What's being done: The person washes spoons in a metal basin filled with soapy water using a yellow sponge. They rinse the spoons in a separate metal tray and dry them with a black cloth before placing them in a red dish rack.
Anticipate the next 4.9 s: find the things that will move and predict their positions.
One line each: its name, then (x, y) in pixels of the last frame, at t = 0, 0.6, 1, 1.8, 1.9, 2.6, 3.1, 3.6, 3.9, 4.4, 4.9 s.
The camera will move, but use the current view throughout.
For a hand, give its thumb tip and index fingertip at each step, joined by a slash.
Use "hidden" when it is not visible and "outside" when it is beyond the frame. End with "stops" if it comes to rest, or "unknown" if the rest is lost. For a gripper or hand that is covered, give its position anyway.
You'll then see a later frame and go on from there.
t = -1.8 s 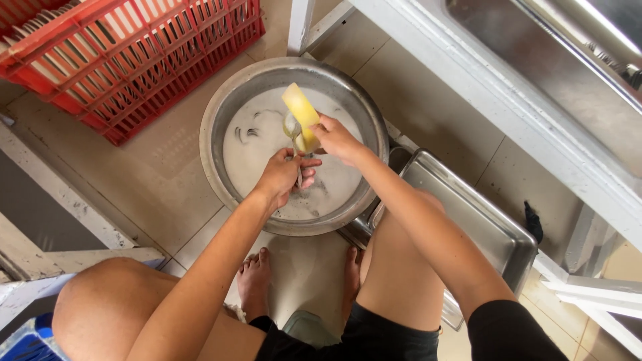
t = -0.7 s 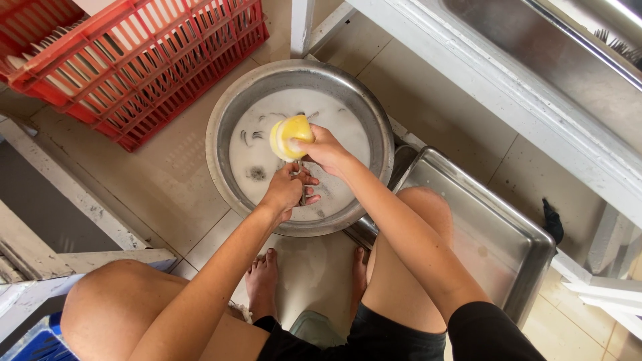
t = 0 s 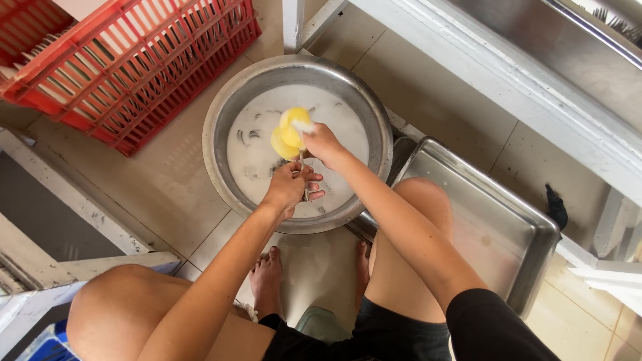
yellow sponge: (291, 132) (288, 135) (287, 134) (306, 121) (296, 130) (299, 128) (294, 127) (305, 104) (294, 117) (293, 135) (283, 160)
metal spoon: (302, 164) (298, 163) (296, 158) (292, 146) (290, 149) (304, 163) (302, 165) (300, 148) (291, 145) (287, 144) (266, 142)
left hand: (305, 167)/(311, 170) (301, 162)/(307, 166) (296, 160)/(302, 165) (293, 159)/(303, 162) (292, 158)/(302, 163) (308, 171)/(314, 178) (305, 168)/(312, 175) (301, 157)/(308, 165) (296, 154)/(303, 159) (278, 129)/(277, 125) (235, 111)/(236, 113)
right hand: (289, 132)/(291, 130) (295, 138)/(297, 133) (294, 140)/(296, 135) (306, 120)/(310, 119) (294, 132)/(300, 129) (307, 128)/(306, 115) (305, 131)/(310, 112) (311, 102)/(313, 100) (288, 116)/(293, 112) (298, 143)/(293, 119) (293, 166)/(287, 150)

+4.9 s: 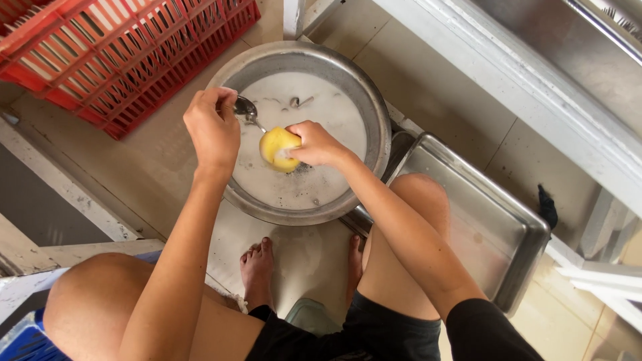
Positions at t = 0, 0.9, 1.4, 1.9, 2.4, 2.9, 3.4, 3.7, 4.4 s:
yellow sponge: (280, 148) (296, 105) (280, 122) (301, 95) (286, 114) (286, 118) (284, 123) (306, 108) (308, 140)
metal spoon: (263, 128) (276, 142) (286, 159) (274, 148) (272, 154) (283, 156) (287, 172) (278, 155) (295, 148)
left hand: (231, 95)/(232, 97) (279, 129)/(277, 126) (289, 145)/(291, 141) (273, 137)/(281, 137) (276, 133)/(286, 138) (278, 143)/(280, 140) (288, 159)/(290, 159) (279, 149)/(280, 149) (298, 136)/(298, 139)
right hand: (290, 155)/(284, 138) (299, 116)/(303, 96) (290, 134)/(283, 123) (305, 114)/(310, 92) (291, 127)/(290, 108) (280, 127)/(291, 109) (294, 137)/(295, 119) (307, 117)/(323, 100) (317, 128)/(328, 114)

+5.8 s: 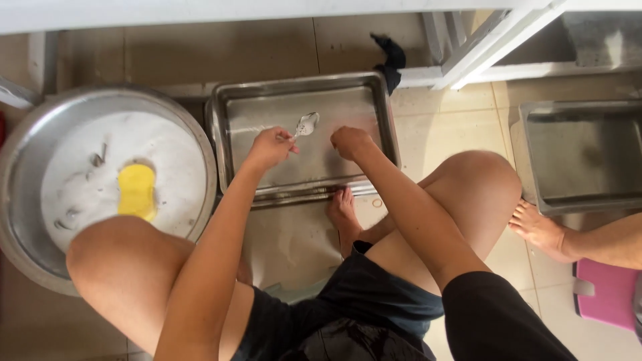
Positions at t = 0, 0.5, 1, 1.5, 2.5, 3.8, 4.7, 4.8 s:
metal spoon: (292, 138) (282, 155) (283, 155) (288, 158) (284, 158) (308, 167) (305, 175) (305, 174)
left hand: (291, 142)/(292, 141) (275, 156)/(277, 157) (279, 159)/(282, 153) (276, 167)/(280, 163) (269, 172)/(279, 166) (312, 178)/(311, 178) (310, 181)/(306, 180) (310, 181)/(305, 181)
right hand: (340, 147)/(339, 148) (363, 150)/(363, 149) (308, 134)/(309, 133) (347, 152)/(350, 151) (306, 141)/(305, 143) (301, 146)/(304, 143) (298, 153)/(305, 156) (298, 158)/(303, 158)

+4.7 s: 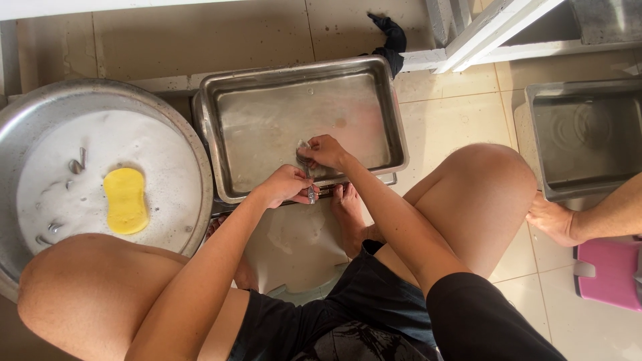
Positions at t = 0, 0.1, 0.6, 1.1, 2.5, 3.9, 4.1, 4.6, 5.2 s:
metal spoon: (308, 172) (307, 172) (308, 173) (309, 172) (305, 168) (304, 113) (297, 113) (296, 107) (293, 112)
black cloth: (391, 58) (391, 58) (391, 58) (391, 58) (391, 58) (391, 58) (404, 62) (376, 46) (305, 57)
left hand: (315, 180)/(309, 179) (314, 180)/(308, 179) (314, 181)/(310, 180) (318, 181)/(312, 180) (313, 178)/(308, 178) (308, 129)/(310, 129) (301, 127)/(303, 127) (296, 119)/(303, 122) (290, 123)/(304, 118)
right hand: (299, 149)/(306, 151) (299, 155)/(304, 154) (301, 147)/(308, 155) (303, 139)/(305, 153) (318, 119)/(309, 140) (390, 55)/(391, 74) (411, 60)/(423, 63) (377, 13)/(380, 22) (290, 73)/(314, 32)

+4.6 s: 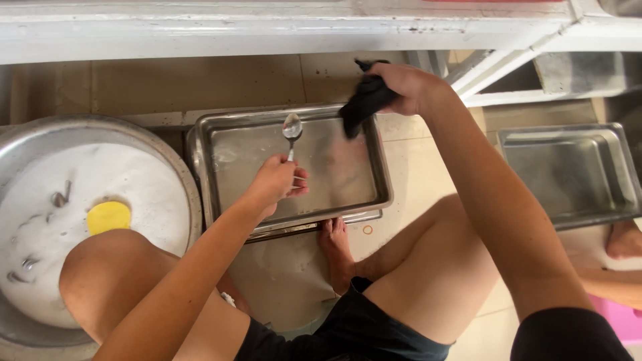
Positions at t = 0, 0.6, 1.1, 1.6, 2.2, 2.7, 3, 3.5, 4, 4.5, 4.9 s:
metal spoon: (291, 152) (288, 158) (296, 153) (292, 148) (291, 158) (294, 165) (289, 164) (297, 151) (303, 148) (293, 146) (293, 149)
black cloth: (365, 100) (301, 109) (305, 112) (330, 84) (323, 83) (336, 99) (383, 117) (407, 142) (386, 89) (370, 97) (370, 97)
left hand: (290, 164)/(297, 167) (285, 169)/(298, 164) (291, 175)/(306, 169) (287, 175)/(301, 168) (285, 184)/(301, 177) (292, 190)/(304, 182) (287, 188)/(299, 181) (292, 177)/(305, 171) (298, 175)/(310, 168) (294, 171)/(303, 165) (297, 164)/(303, 160)
right hand: (366, 74)/(369, 81) (287, 124)/(310, 87) (285, 121)/(304, 106) (306, 106)/(329, 90) (309, 106)/(327, 96) (322, 118)/(342, 107) (371, 90)/(397, 101) (398, 125)/(410, 119) (421, 92)/(411, 99) (393, 110)/(407, 115) (293, 118)/(299, 144)

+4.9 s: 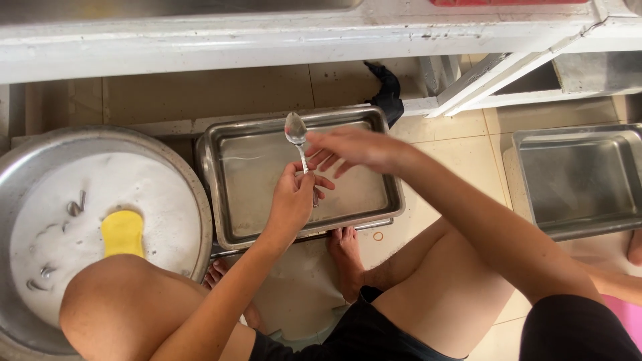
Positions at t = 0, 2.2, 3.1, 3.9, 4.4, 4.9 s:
metal spoon: hidden hidden hidden (163, 267) (118, 291) (115, 301)
left hand: (309, 175)/(314, 170) (193, 221)/(182, 197) outside (39, 327)/(42, 314) (114, 298)/(135, 295) (108, 300)/(122, 291)
right hand: (305, 130)/(310, 154) outside (185, 267)/(181, 249) (167, 266)/(172, 264) (148, 283)/(144, 292) (128, 253)/(152, 239)

